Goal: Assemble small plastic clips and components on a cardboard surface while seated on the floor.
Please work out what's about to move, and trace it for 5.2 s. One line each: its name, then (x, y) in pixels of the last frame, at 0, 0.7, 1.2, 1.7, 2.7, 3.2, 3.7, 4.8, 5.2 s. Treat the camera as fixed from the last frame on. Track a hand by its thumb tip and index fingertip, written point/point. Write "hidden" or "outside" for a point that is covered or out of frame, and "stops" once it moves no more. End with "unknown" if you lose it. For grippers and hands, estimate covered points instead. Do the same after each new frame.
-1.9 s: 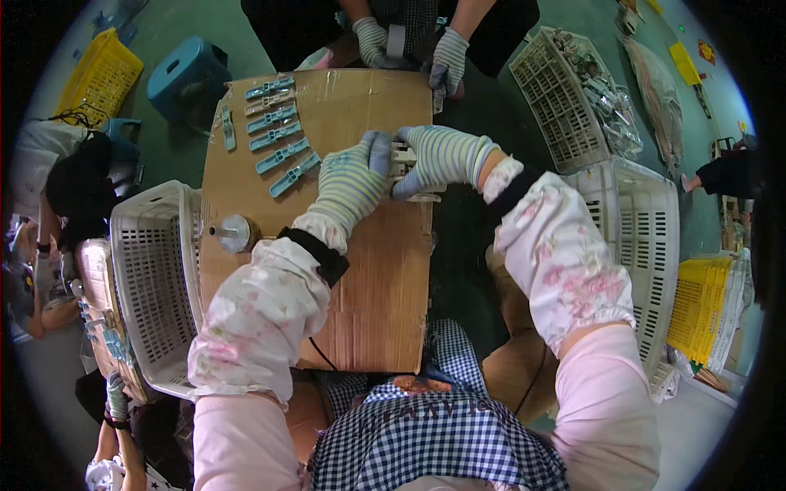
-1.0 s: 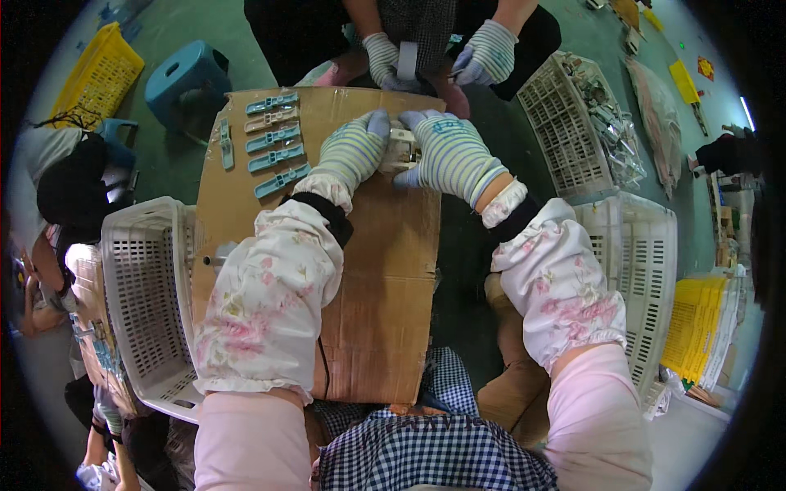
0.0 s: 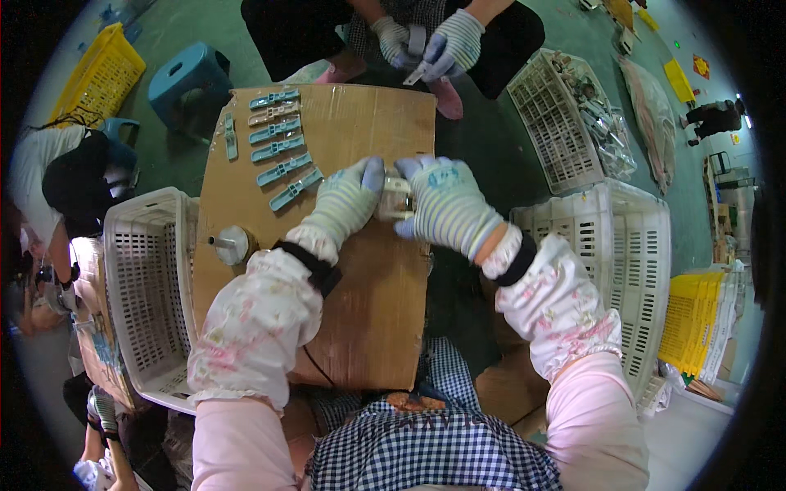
white clip bundle on metal hub: (397, 198) (408, 238) (402, 246) (380, 234) (620, 267) hidden hidden hidden hidden
left hand: (378, 165)/(374, 168) (369, 239)/(362, 229) (369, 233)/(362, 227) (382, 233)/(368, 214) (358, 215)/(365, 229) (383, 362)/(388, 367) (388, 372)/(394, 371) (404, 374)/(408, 376) (406, 373)/(410, 374)
right hand: (407, 222)/(408, 175) (400, 162)/(420, 135) (397, 228)/(402, 218) (394, 248)/(379, 217) (627, 271)/(644, 255) (633, 272)/(631, 267) (542, 215)/(549, 181) (325, 262)/(331, 247) (343, 249)/(363, 222)

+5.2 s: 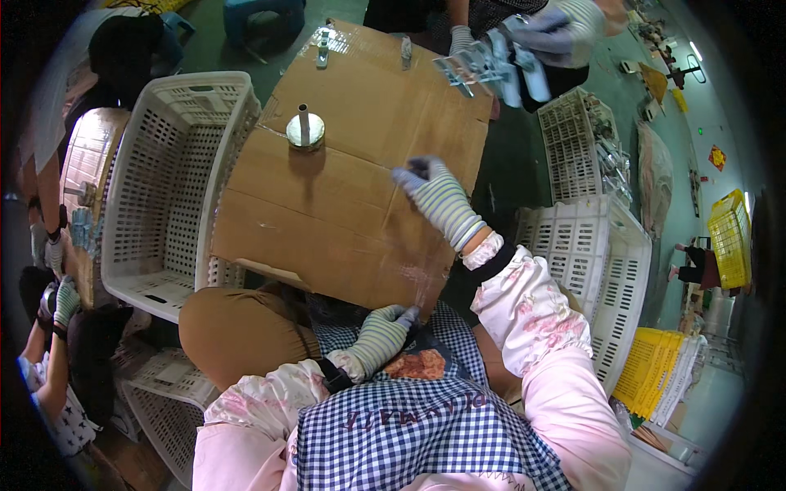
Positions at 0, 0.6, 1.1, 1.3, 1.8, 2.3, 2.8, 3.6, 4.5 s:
taped strip of blue clips: (494, 68) (524, 145) (492, 219) (478, 222) (461, 231) (456, 236) (456, 235) (459, 215) (465, 206)
left hand: (416, 312)/(414, 317) (414, 307)/(416, 318) (411, 300)/(413, 316) (411, 300)/(412, 316) (414, 298)/(410, 308) (413, 295)/(410, 310) (415, 295)/(412, 311) (414, 294)/(413, 308) (421, 299)/(420, 305)
right hand: (400, 171)/(416, 160) (467, 171)/(453, 164) (468, 257)/(459, 269) (453, 258)/(450, 272) (439, 274)/(438, 283) (432, 279)/(432, 289) (431, 277)/(443, 287) (427, 255)/(435, 223) (301, 151)/(335, 106)

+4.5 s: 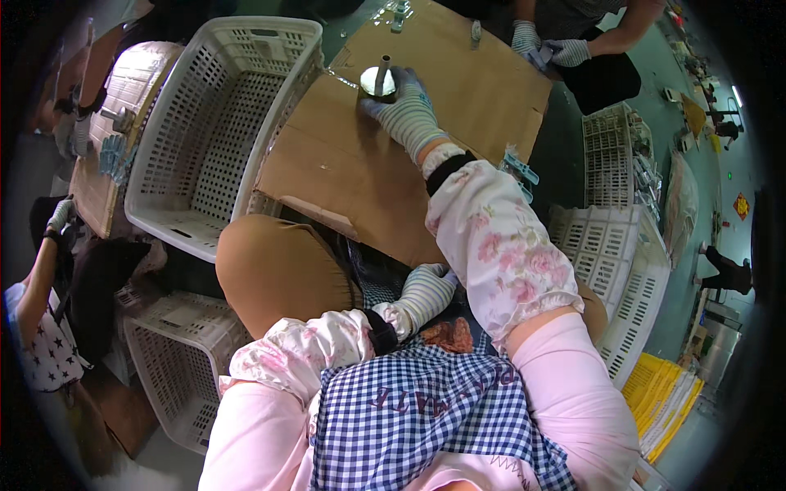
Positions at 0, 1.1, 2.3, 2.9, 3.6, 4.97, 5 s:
taped strip of blue clips: (519, 172) (519, 172) (505, 190) (496, 191) (496, 185) (499, 195) (497, 192)
round metal hub with rod: (378, 85) (479, 241) (489, 235) (493, 213) (508, 186) stops
left hand: (455, 268)/(452, 275) (456, 258)/(451, 270) (479, 224)/(463, 212) (482, 183)/(456, 181) (508, 147)/(485, 153) (509, 175)/(496, 162) (506, 173)/(495, 161)
right hand: (363, 102)/(401, 67) (465, 255)/(488, 214) (475, 237)/(482, 210) (478, 230)/(497, 197) (498, 204)/(514, 169) (502, 209)/(505, 180) (501, 207)/(504, 181)

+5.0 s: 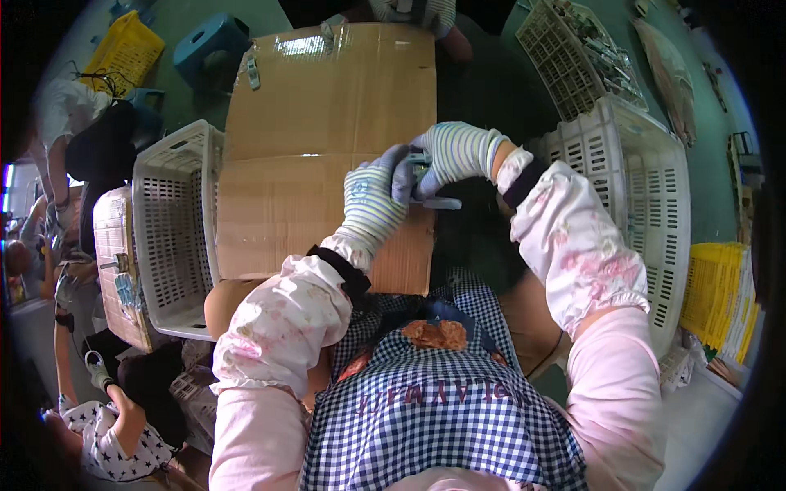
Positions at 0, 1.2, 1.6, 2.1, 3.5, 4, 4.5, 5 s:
taped strip of blue clips: (420, 178) (417, 127) (407, 131) (402, 222) (403, 225) (405, 233) (410, 223) (419, 213)
round metal hub with rod: (413, 178) (409, 128) (404, 133) (401, 225) (402, 228) (404, 235) (408, 223) (414, 214)
left hand: (406, 161)/(401, 149) (391, 95)/(387, 99) (393, 102)/(386, 107) (387, 189)/(381, 196) (386, 191)/(382, 197) (389, 199)/(385, 204) (397, 209)/(393, 202) (397, 196)/(395, 190)
right hand: (425, 195)/(425, 162) (419, 143)/(418, 104) (421, 154)/(416, 110) (416, 253)/(413, 201) (413, 251)/(412, 202) (413, 257)/(414, 210) (417, 258)/(419, 213) (422, 240)/(420, 195)

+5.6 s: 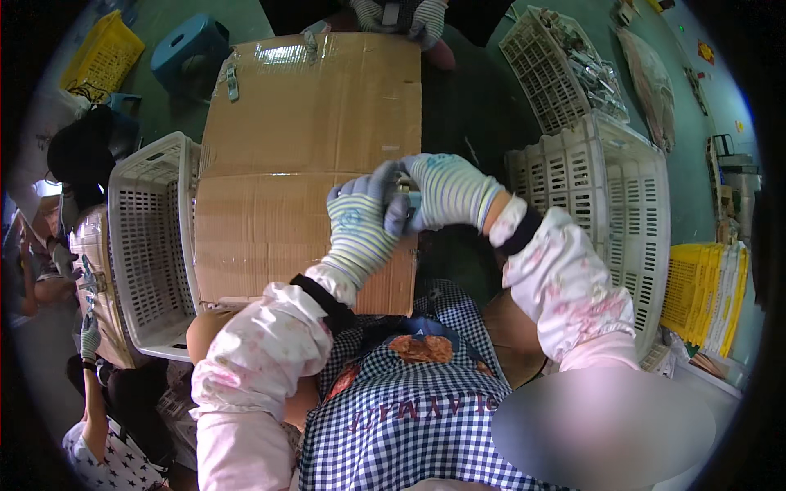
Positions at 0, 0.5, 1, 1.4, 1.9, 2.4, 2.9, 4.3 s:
taped strip of blue clips: (409, 199) (410, 148) (408, 97) (404, 68) (397, 60) (389, 78) (383, 82) (403, 170)
round metal hub with rod: (405, 199) (406, 148) (406, 97) (400, 68) (394, 61) (387, 79) (382, 83) (384, 170)
left hand: (390, 187)/(383, 171) (392, 143)/(383, 119) (393, 86)/(387, 83) (385, 46)/(375, 56) (375, 61)/(378, 45) (367, 82)/(363, 71) (368, 84)/(361, 76) (363, 161)/(359, 154)
right hand: (409, 225)/(404, 180) (404, 171)/(407, 134) (403, 121)/(411, 95) (401, 84)/(405, 55) (406, 70)/(403, 37) (403, 97)/(396, 60) (396, 80)/(392, 59) (392, 100)/(408, 86)

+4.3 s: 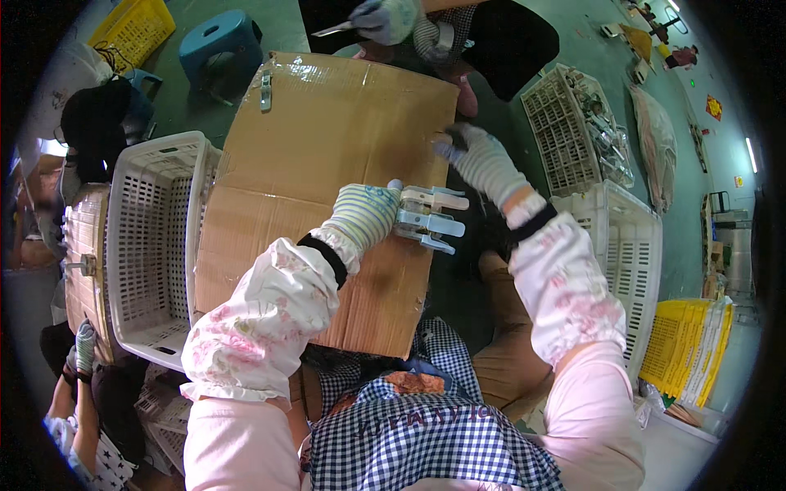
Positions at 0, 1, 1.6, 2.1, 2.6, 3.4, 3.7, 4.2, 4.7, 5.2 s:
taped strip of blue clips: (427, 217) (429, 197) (422, 177) hidden hidden hidden hidden hidden hidden hidden
round metal hub with rod: (409, 214) (410, 199) (408, 177) hidden hidden hidden hidden hidden hidden hidden
left hand: (390, 202)/(386, 194) (392, 195)/(390, 187) (322, 235)/(313, 207) (329, 233)/(326, 217) (343, 234)/(338, 214) (349, 305)/(338, 290) (358, 299)/(343, 282) (353, 308)/(338, 299) (355, 322)/(341, 308) (354, 324)/(342, 306)
right hand: (432, 148)/(446, 135) (412, 238)/(409, 217) (420, 192)/(423, 167) (636, 245)/(647, 230) (622, 272)/(630, 266) (348, 287)/(334, 269) (355, 280)/(348, 263) (348, 282)/(345, 267) (357, 304)/(351, 278) (357, 304)/(349, 281)

